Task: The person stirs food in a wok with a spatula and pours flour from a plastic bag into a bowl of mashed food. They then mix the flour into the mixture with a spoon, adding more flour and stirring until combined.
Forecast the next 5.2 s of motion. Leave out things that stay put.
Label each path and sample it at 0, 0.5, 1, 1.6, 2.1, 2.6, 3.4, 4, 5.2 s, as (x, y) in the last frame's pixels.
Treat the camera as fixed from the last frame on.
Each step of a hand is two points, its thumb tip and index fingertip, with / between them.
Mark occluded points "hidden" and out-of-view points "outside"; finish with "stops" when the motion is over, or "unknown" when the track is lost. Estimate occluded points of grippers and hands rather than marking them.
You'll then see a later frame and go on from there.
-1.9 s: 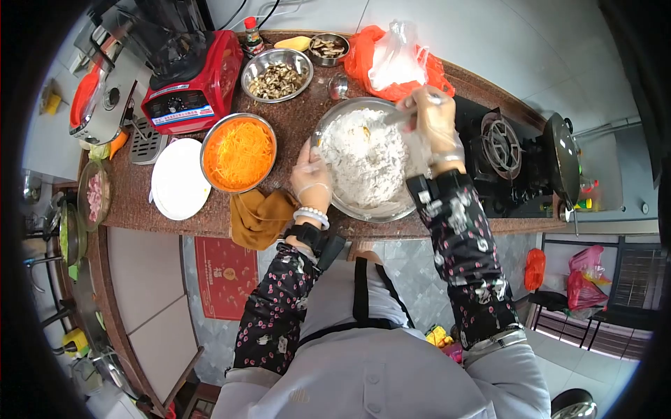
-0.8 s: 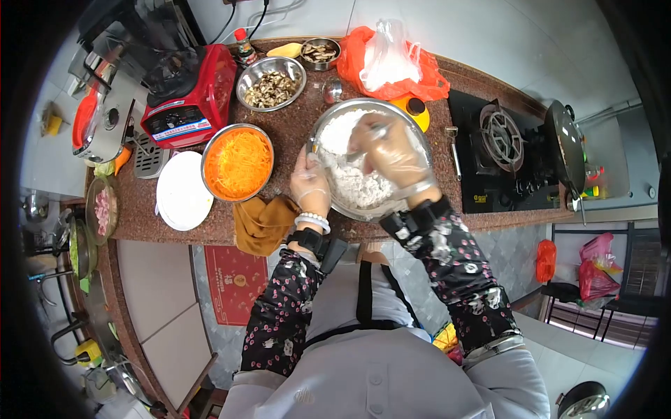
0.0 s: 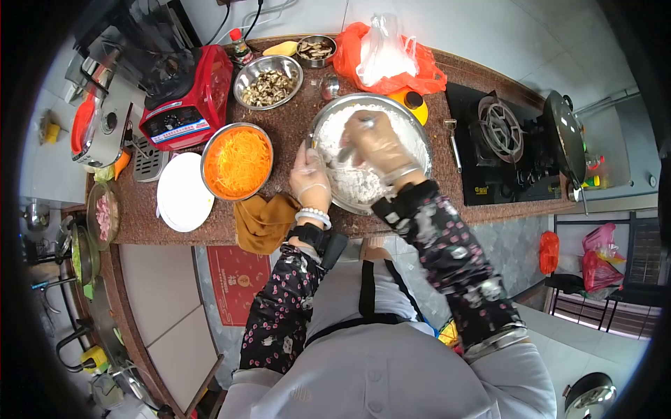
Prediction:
metal spoon: (349, 148) (371, 147) (353, 128) (346, 156) (372, 185) (362, 181) (409, 187) (402, 178) (389, 113)
right hand: (348, 125)/(346, 136) (367, 116)/(362, 124) (365, 93)/(358, 105) (353, 136)/(349, 148) (408, 198)/(403, 188) (383, 196)/(366, 178) (425, 195)/(408, 183) (408, 183)/(413, 177) (405, 109)/(389, 104)

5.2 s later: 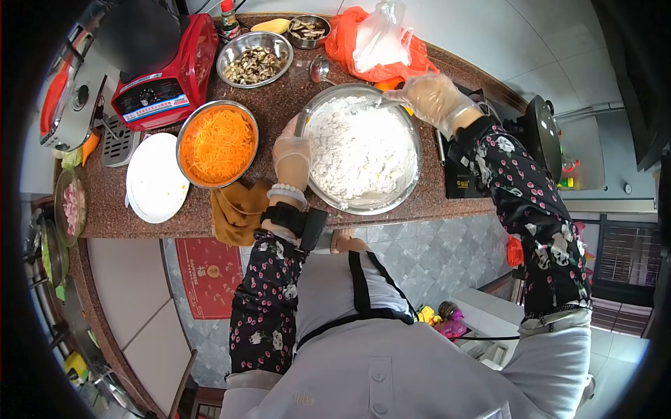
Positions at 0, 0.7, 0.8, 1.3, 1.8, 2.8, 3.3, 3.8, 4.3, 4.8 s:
metal spoon: (388, 102) (396, 186) (386, 192) (369, 144) (369, 176) (383, 167) (376, 103) (413, 164) (394, 199) (386, 162)
left hand: (307, 137)/(303, 116) (308, 149)/(298, 123) (308, 148)/(298, 123) (311, 153)/(301, 121) (312, 150)/(300, 120) (313, 149)/(301, 120) (309, 143)/(305, 117) (308, 148)/(301, 120) (310, 151)/(300, 123) (316, 149)/(296, 124)
right hand: (405, 99)/(388, 92) (400, 194)/(399, 193) (392, 197)/(387, 192) (374, 160)/(373, 137) (386, 188)/(371, 169) (403, 173)/(388, 160) (395, 106)/(381, 92) (422, 170)/(437, 187) (390, 193)/(404, 213) (392, 164)/(396, 186)

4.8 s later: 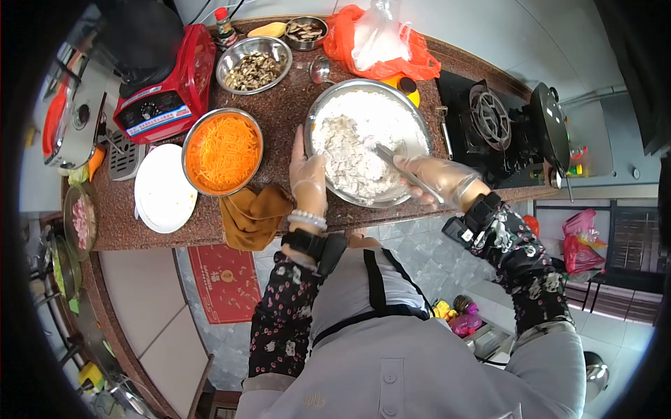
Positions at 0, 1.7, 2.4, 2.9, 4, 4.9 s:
metal spoon: (392, 160) (387, 155) (334, 152) (400, 162) (407, 123) (366, 120)
left hand: (322, 151)/(300, 128) (311, 158)/(306, 149) (307, 144)/(314, 141) (315, 154)/(304, 137) (317, 150)/(301, 134) (310, 134)/(310, 133)
right hand: (398, 162)/(404, 184) (415, 176)/(402, 154) (343, 150)/(337, 158) (434, 182)/(424, 161) (447, 128)/(432, 115) (407, 124)/(385, 121)

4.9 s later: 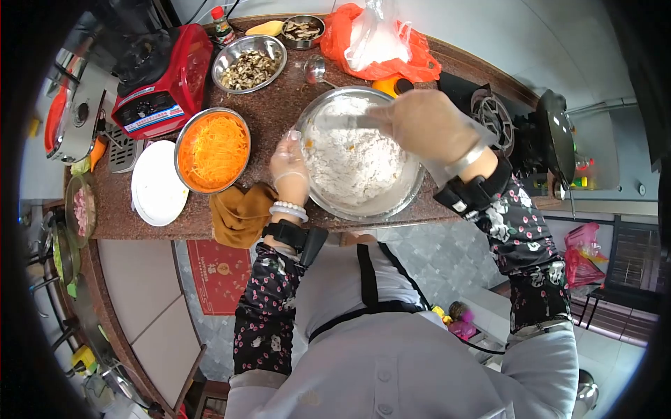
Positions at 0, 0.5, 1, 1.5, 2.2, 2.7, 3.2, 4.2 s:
large steel bowl of flour mixture: (360, 154) (358, 151) (356, 146) (361, 140) (363, 138) (369, 138) (375, 137) (375, 137)
metal spoon: (359, 122) (400, 122) (365, 139) (378, 173) (377, 167) (410, 190) (404, 190) (404, 190)
left hand: (297, 135)/(298, 134) (303, 137)/(298, 128) (298, 137)/(295, 128) (310, 148)/(301, 139) (311, 150)/(303, 141) (314, 159)/(301, 148) (296, 192)/(264, 192) (464, 192)/(437, 175)
right hand: (391, 129)/(370, 125) (428, 128)/(420, 120) (381, 146)/(371, 134) (400, 193)/(381, 180) (403, 183)/(395, 176) (462, 187)/(463, 171) (593, 217)/(582, 212) (577, 185)/(575, 197)

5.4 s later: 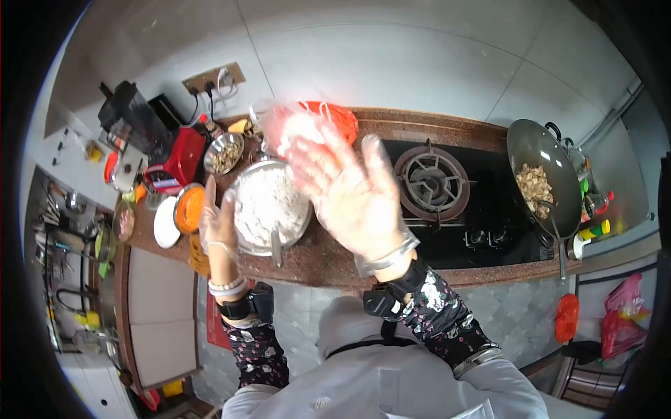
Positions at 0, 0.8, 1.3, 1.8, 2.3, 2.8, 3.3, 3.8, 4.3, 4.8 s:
long metal spatula: (557, 233) (557, 233) (557, 233) (575, 221) (568, 205) (570, 210) (576, 224) (564, 189) (582, 224) (581, 204)
left hand: (231, 193)/(212, 178) (174, 282)/(135, 256) (236, 249)/(194, 226) (268, 237)/(237, 224) (283, 262)/(251, 252) (303, 258)/(268, 245) (311, 258)/(274, 246) (300, 269)/(261, 258) (328, 252)/(292, 234) (334, 277)/(293, 262)
right hand: (380, 135)/(318, 124) (429, 254)/(407, 253) (578, 275)/(559, 276) (579, 245)/(584, 246) (571, 215)/(573, 212) (579, 227)/(576, 223) (592, 227)/(587, 220) (571, 210)/(568, 201) (591, 240)/(592, 232) (585, 217)/(583, 217)

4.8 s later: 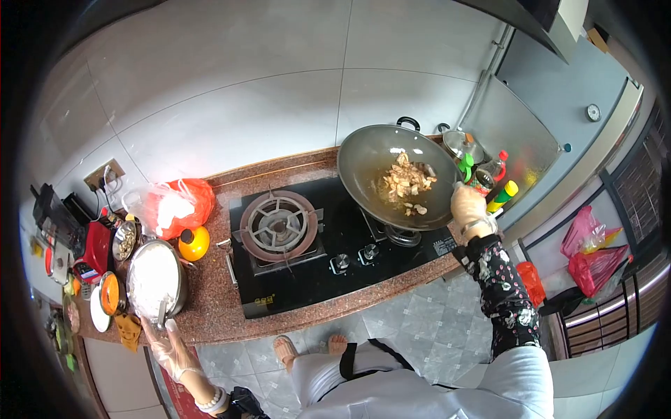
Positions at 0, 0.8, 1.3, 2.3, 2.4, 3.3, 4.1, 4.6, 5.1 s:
metal spoon: (163, 311) (163, 311) (163, 311) (163, 311) (163, 311) (155, 293) (150, 311) (146, 308) (159, 308)
long metal spatula: (445, 181) (423, 191) (447, 182) (395, 223) (393, 237) (305, 260) stops
left hand: (167, 322)/(142, 313) (176, 327)/(151, 320) (171, 329)/(145, 321) (100, 360)/(84, 352) (100, 369)/(85, 362) (130, 309)/(140, 303) (145, 277)/(144, 283) (138, 275)/(142, 277) (148, 268)/(146, 275)
right hand: (458, 192)/(458, 194) (449, 202)/(448, 201) (464, 196)/(463, 193) (409, 250)/(406, 237) (399, 266)/(406, 239) (143, 296)/(150, 296) (133, 315)/(135, 324) (130, 315)/(131, 323) (143, 318)/(152, 322)

